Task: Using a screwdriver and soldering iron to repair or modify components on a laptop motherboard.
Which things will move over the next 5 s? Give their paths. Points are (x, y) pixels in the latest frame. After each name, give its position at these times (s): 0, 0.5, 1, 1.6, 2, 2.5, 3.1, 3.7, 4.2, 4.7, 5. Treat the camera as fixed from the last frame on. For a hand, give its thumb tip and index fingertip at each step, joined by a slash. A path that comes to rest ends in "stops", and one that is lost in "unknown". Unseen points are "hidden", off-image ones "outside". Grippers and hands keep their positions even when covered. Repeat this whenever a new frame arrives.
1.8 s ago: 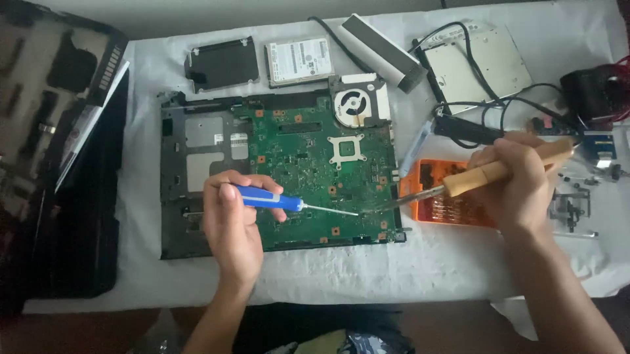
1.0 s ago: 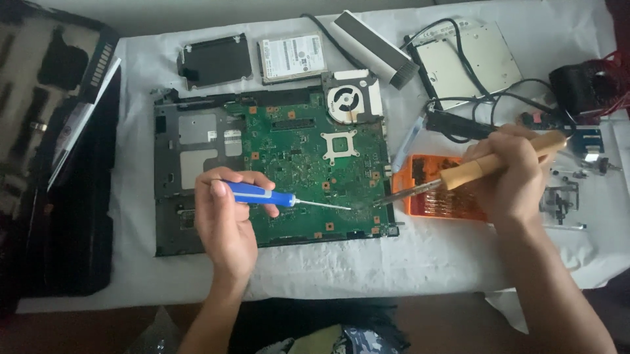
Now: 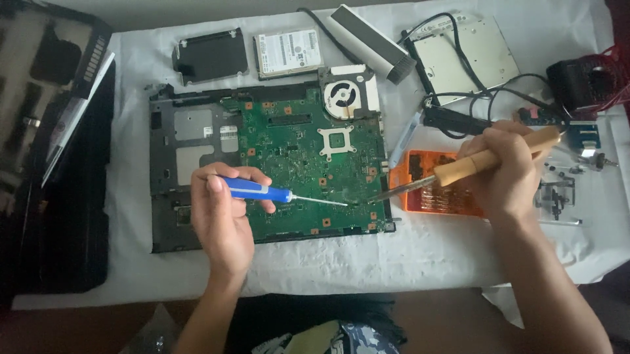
right hand: (489, 139)/(481, 161) (490, 139)/(484, 161) (491, 137)/(499, 163) (489, 139)/(489, 161) (488, 139)/(487, 163) (491, 137)/(495, 166) (487, 137)/(478, 159) (487, 138)/(490, 163) stops

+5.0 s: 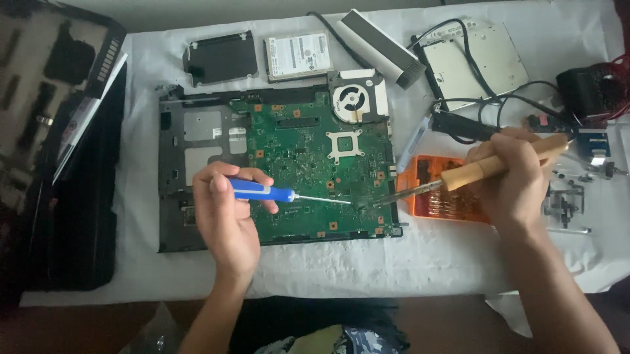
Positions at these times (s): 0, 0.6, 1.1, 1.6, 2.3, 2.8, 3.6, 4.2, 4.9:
blue-handled screwdriver: (275, 194) (278, 195) (277, 193) (276, 193) (275, 193) (275, 193) (277, 194) (229, 200) (245, 191)
wooden-handled soldering iron: (468, 174) (465, 174) (464, 171) (465, 172) (465, 172) (468, 171) (473, 172) (446, 130) (457, 133)
left hand: (220, 182)/(237, 174) (226, 183)/(240, 178) (225, 178)/(239, 176) (225, 178)/(238, 176) (221, 179)/(237, 176) (221, 179)/(237, 176) (222, 181)/(238, 177) (190, 204)/(170, 195) (205, 197)/(188, 186)
right hand: (497, 145)/(496, 169) (493, 144)/(492, 170) (491, 140)/(503, 159) (492, 144)/(504, 166) (490, 147)/(486, 169) (497, 143)/(497, 165) (501, 145)/(510, 161) (464, 91)/(464, 111) (478, 88)/(481, 114)

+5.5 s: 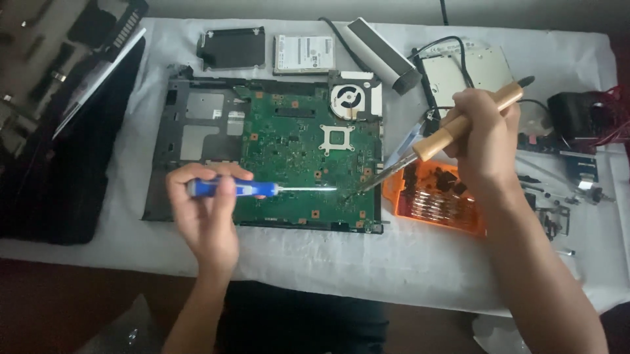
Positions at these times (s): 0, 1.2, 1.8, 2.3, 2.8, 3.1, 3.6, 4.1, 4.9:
blue-handled screwdriver: (258, 189) hidden hidden (238, 168) (255, 179) (255, 180) (255, 186) (265, 187) (265, 187)
wooden-handled soldering iron: (443, 137) (448, 133) (455, 128) (447, 130) (449, 131) (448, 130) (445, 134) (444, 134) (439, 137)
right hand: (458, 99)/(461, 133) (471, 92)/(469, 124) (479, 93)/(484, 116) (469, 90)/(464, 122) (474, 91)/(468, 121) (473, 92)/(470, 122) (469, 94)/(467, 127) (468, 94)/(467, 127) (462, 96)/(463, 126)

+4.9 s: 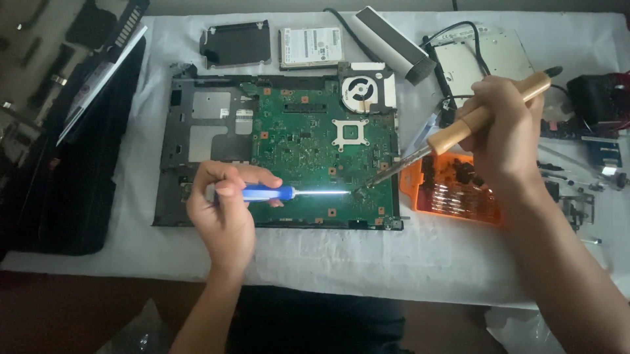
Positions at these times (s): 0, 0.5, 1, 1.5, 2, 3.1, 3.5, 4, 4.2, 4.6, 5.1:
left hand: (230, 184)/(247, 183) (228, 182)/(247, 180) (227, 184)/(246, 183) (227, 184)/(247, 181) (228, 186)/(247, 185) (223, 185)/(247, 185) (224, 187)/(246, 184) (238, 202)/(253, 195) (238, 197)/(253, 193) (226, 182)/(247, 181) (241, 178)/(254, 179)

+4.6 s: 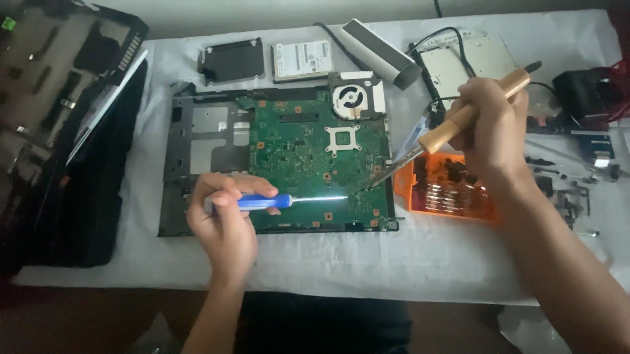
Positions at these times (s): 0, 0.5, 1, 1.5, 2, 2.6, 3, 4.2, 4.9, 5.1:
left hand: (221, 195)/(243, 193) (236, 191)/(250, 190) (232, 187)/(248, 191) (225, 182)/(247, 193) (225, 181)/(248, 190) (221, 185)/(246, 194) (229, 189)/(251, 194) (233, 185)/(250, 197) stops

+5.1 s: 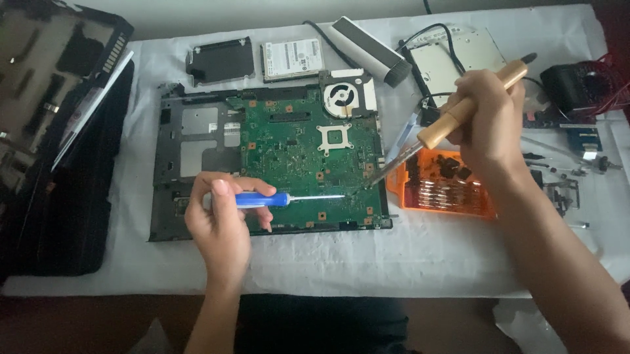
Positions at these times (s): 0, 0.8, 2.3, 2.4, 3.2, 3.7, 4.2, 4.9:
blue-handled screwdriver: (271, 200) (263, 200) (262, 203) (264, 202) (282, 245) (253, 196) (275, 143) (245, 134)
wooden-handled soldering iron: (441, 128) (430, 133) (425, 136) (428, 135) (436, 126) (431, 126) (430, 125) (429, 104)
left hand: (221, 182)/(238, 192) (203, 179)/(227, 196) (214, 181)/(228, 191) (215, 181)/(227, 189) (251, 255)/(266, 256) (206, 166)/(230, 182) (270, 91)/(267, 103) (199, 74)/(222, 92)
right hand: (460, 86)/(463, 114) (450, 88)/(451, 104) (441, 95)/(440, 115) (444, 92)/(444, 112) (454, 84)/(457, 114) (448, 84)/(452, 110) (440, 85)/(443, 101) (449, 81)/(445, 95)

